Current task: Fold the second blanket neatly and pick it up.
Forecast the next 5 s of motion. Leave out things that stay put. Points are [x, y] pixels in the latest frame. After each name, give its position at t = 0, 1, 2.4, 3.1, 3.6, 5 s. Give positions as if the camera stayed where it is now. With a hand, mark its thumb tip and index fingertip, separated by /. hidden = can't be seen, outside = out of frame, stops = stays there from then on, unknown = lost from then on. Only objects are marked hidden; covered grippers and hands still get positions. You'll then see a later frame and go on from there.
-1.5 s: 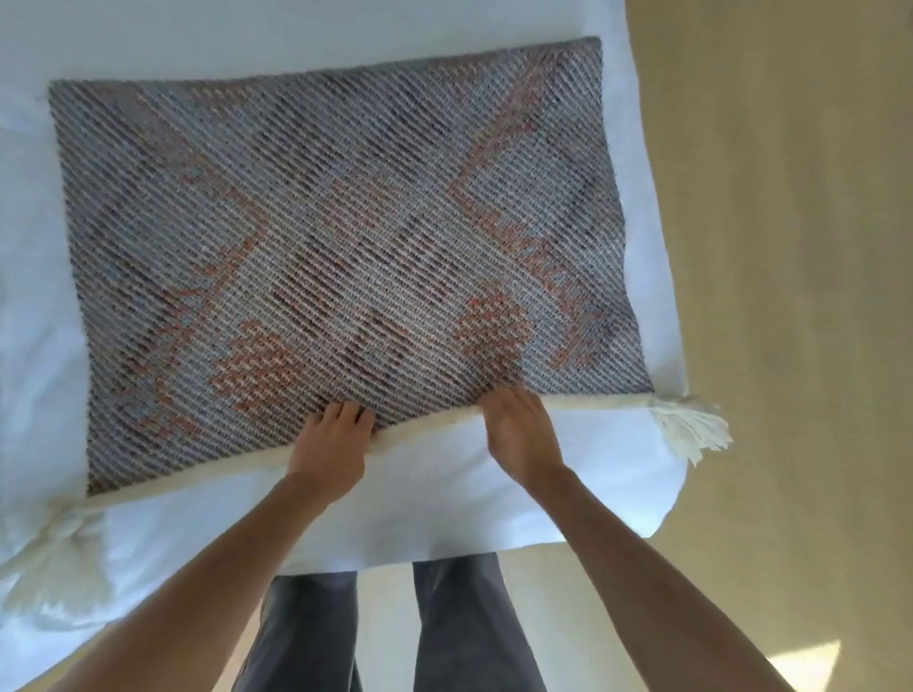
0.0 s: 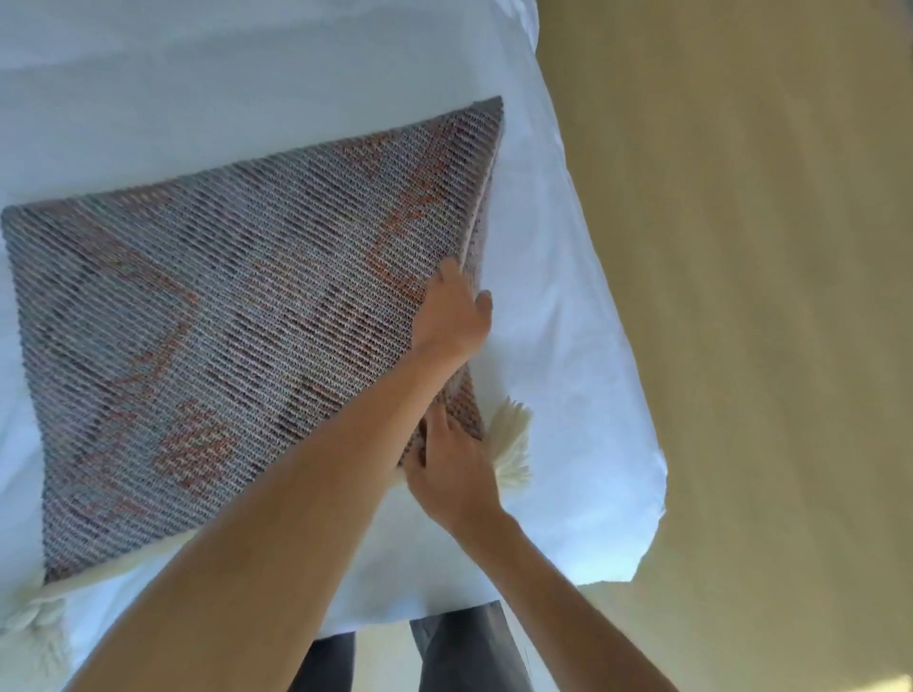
gray and orange woven blanket with tassels: [264, 321] [117, 368] [138, 364] [107, 351] [118, 368] [171, 359]
left hand: [481, 285]/[457, 262] [17, 358]/[14, 376] [29, 619]/[54, 574] [27, 537]/[19, 548] [24, 388]/[35, 388] [79, 226]/[76, 195]
right hand: [420, 439]/[421, 418] [46, 545]/[40, 543] [79, 535]/[83, 518] [35, 457]/[20, 454] [49, 313]/[32, 296] [205, 211]/[207, 175]

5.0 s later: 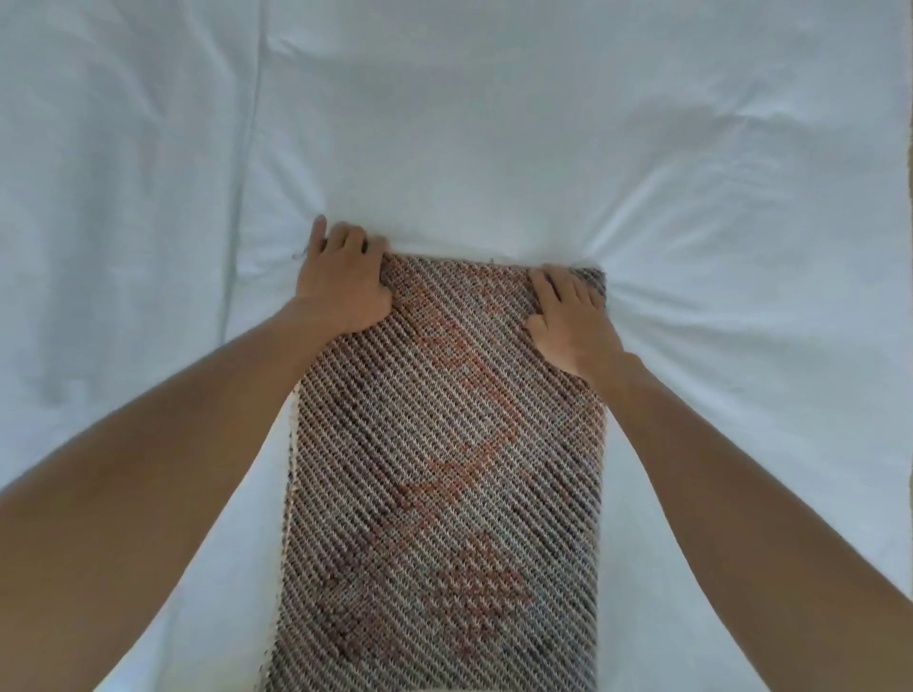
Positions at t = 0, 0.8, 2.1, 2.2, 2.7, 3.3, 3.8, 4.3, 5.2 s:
gray and orange woven blanket with tassels: [449, 478] [449, 554] [437, 639] [436, 610] [439, 604] [442, 592] [443, 610] [443, 606] outside
left hand: [382, 286]/[379, 240] [324, 413]/[316, 386] [426, 600]/[400, 527] [423, 573]/[397, 511] [370, 571]/[329, 513] [429, 615]/[409, 552] [336, 618]/[287, 558] [332, 596]/[309, 567] outside
right hand: [530, 313]/[534, 264] [588, 432]/[600, 400] [437, 600]/[462, 531] [431, 579]/[456, 519] [514, 564]/[548, 510] [443, 612]/[466, 552] [519, 614]/[560, 558] [549, 605]/[568, 580] outside

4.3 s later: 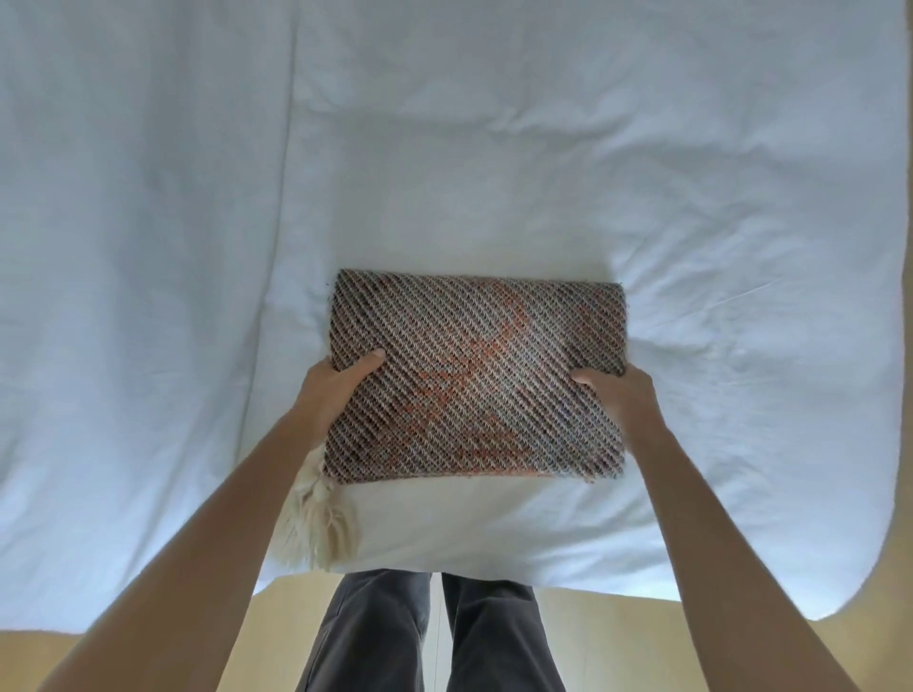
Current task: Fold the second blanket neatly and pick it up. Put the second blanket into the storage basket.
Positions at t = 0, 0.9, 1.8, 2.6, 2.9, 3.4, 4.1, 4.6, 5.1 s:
gray and orange woven blanket with tassels: [478, 377] [451, 561] outside outside outside outside outside outside outside
left hand: [386, 350]/[361, 354] [262, 630]/[271, 549] outside outside outside outside outside outside outside
right hand: [570, 372]/[586, 365] [600, 490]/[611, 433] outside outside outside outside outside outside outside

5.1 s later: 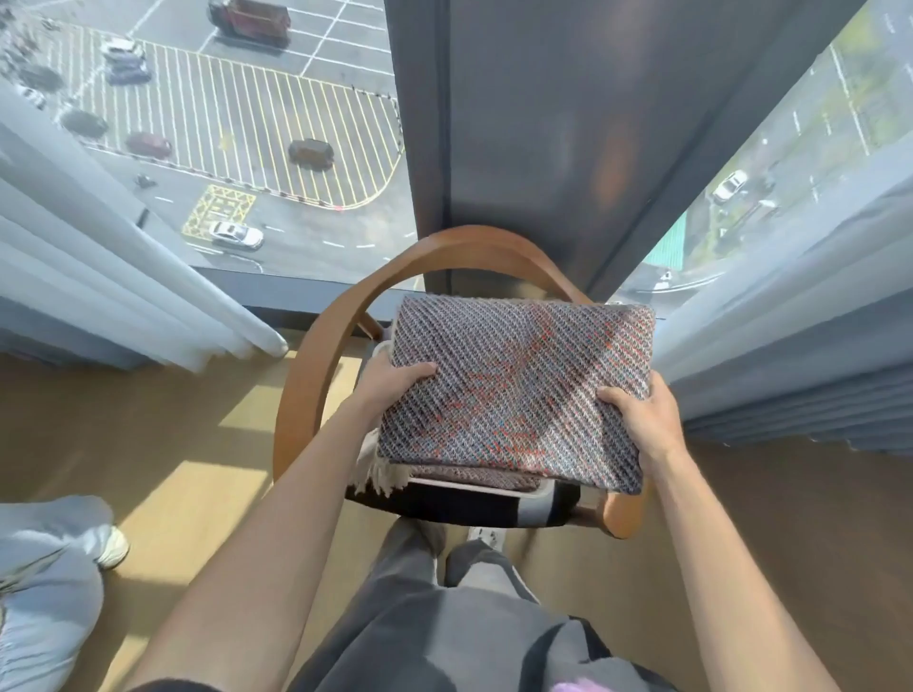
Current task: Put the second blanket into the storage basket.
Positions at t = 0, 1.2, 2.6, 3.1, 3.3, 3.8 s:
gray and orange woven blanket with tassels: [516, 391] [456, 411] [456, 408] [457, 411] stops
left hand: [438, 364]/[422, 354] [389, 395]/[383, 388] [434, 391]/[427, 359] [426, 413]/[415, 378] [430, 434]/[422, 396] [440, 431]/[434, 396]
right hand: [598, 389]/[616, 372] [517, 415]/[534, 406] [472, 399]/[481, 370] [480, 423]/[493, 395] [455, 433]/[465, 405] [493, 435]/[516, 409]

